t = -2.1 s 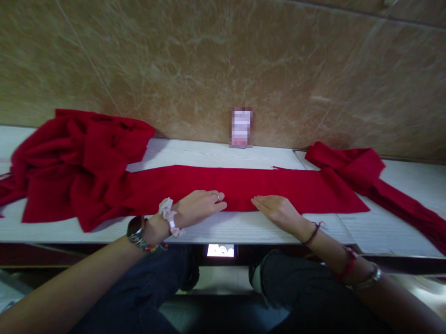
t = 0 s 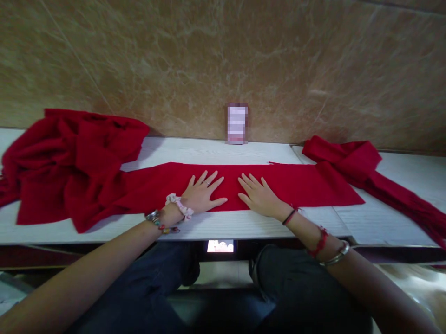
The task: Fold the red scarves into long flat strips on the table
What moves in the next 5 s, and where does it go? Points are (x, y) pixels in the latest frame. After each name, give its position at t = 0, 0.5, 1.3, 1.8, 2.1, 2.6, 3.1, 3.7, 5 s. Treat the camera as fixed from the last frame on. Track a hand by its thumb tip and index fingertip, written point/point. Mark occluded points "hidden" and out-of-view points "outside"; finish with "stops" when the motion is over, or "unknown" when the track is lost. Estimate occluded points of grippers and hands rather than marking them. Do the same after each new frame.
left hand: (227, 199)/(223, 178) (225, 211)/(227, 188) (226, 203)/(228, 204) (216, 201)/(222, 202) (210, 205)/(230, 207) (222, 207)/(234, 200) (221, 211)/(232, 203) (218, 201)/(231, 191) (206, 179)/(209, 167)
right hand: (238, 195)/(237, 180) (253, 202)/(246, 188) (260, 199)/(261, 204) (274, 202)/(273, 207) (274, 202)/(274, 208) (249, 200)/(240, 191) (248, 193)/(243, 179) (263, 189)/(256, 176) (245, 201)/(241, 188)

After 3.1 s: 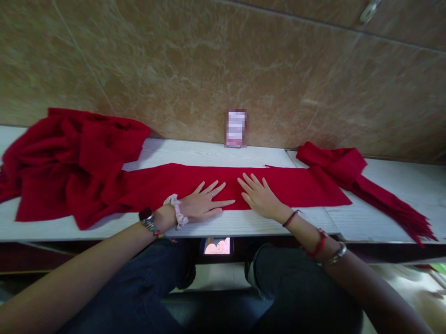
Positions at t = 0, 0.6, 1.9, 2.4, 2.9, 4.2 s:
long red fringed scarf: (226, 187) (228, 186) (220, 189) (216, 186) (214, 183) (226, 186)
left hand: (221, 211)/(230, 203) (218, 201)/(230, 191) (206, 179)/(209, 169) (211, 175)/(210, 171) (218, 163)/(219, 161) (316, 167)/(318, 160)
right hand: (246, 194)/(241, 180) (260, 191)/(254, 178) (244, 201)/(239, 189) (209, 208)/(206, 209) (216, 198)/(216, 201) (353, 199)/(337, 194)

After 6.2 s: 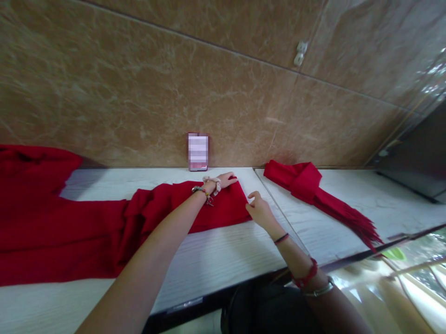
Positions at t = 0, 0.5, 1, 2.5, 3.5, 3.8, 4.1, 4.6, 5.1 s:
long red fringed scarf: (153, 212) (156, 209) (161, 213) (159, 210) (168, 208) (174, 205) (180, 203) (176, 206) (180, 203)
left hand: (238, 178)/(237, 176) (240, 180)/(238, 181) (213, 200)/(211, 185) unknown
right hand: (249, 207)/(247, 198) (251, 205)/(247, 199) (237, 193)/(235, 185) (249, 199)/(244, 193) (242, 216)/(236, 218) (270, 197)/(264, 197) (280, 207)/(273, 203) (276, 201)/(275, 195) (277, 198)/(276, 190)

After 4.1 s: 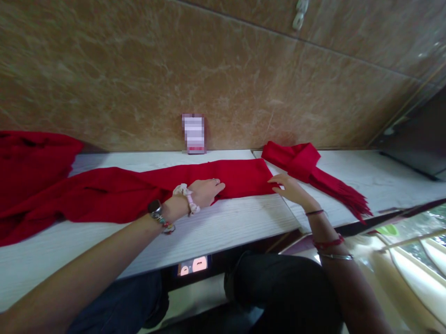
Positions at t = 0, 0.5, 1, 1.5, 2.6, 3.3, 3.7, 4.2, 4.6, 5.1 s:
left hand: (214, 194)/(220, 192) (215, 189)/(219, 189) (220, 195)/(227, 193) (233, 202)/(236, 188) (233, 208)/(236, 192) (227, 201)/(230, 188) (230, 203)/(234, 188) stops
right hand: (274, 186)/(268, 182) (271, 181)/(271, 175) (272, 178)/(271, 170) (266, 158)/(264, 150) (262, 163)/(258, 158) (263, 177)/(265, 169) (266, 182)/(268, 170) (268, 180)/(262, 175) (276, 182)/(265, 174) (270, 180)/(269, 170)

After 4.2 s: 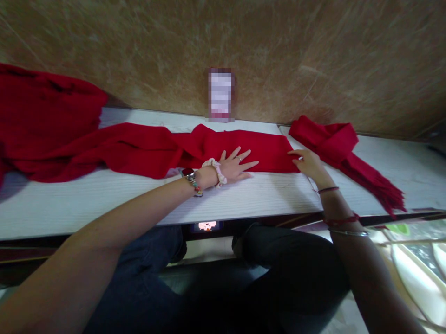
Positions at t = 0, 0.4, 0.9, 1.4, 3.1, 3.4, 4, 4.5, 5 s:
left hand: (252, 176)/(257, 162) (255, 177)/(259, 161) (251, 177)/(256, 162) (253, 164)/(248, 159) (251, 155)/(249, 144) (250, 154)/(248, 144) unknown
right hand: (294, 159)/(288, 153) (302, 162)/(290, 152) (295, 159)/(295, 148) (297, 154)/(293, 143) (288, 136)/(287, 129) (286, 141)/(284, 134) (284, 137)/(286, 130) (283, 140)/(283, 134) (287, 137)/(285, 131)

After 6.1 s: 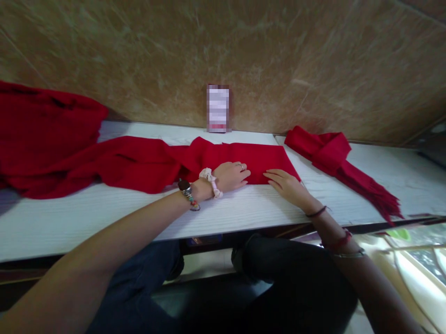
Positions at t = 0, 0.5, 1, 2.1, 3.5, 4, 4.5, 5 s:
long red fringed scarf: (197, 159) (196, 159) (197, 160) (198, 160) (203, 166) (198, 169) stops
left hand: (247, 180)/(245, 177) (244, 173)/(247, 175) (247, 183)/(248, 183) (246, 172)/(248, 161) (209, 167)/(210, 154) (165, 160)/(167, 145) (180, 159)/(183, 160) (180, 185)/(182, 184)
right hand: (269, 181)/(260, 175) (280, 179)/(270, 176) (280, 179)/(273, 180) (258, 171)/(259, 158) (258, 157)/(256, 150) (218, 166)/(216, 153) (220, 170)/(212, 161) (223, 183)/(211, 174)

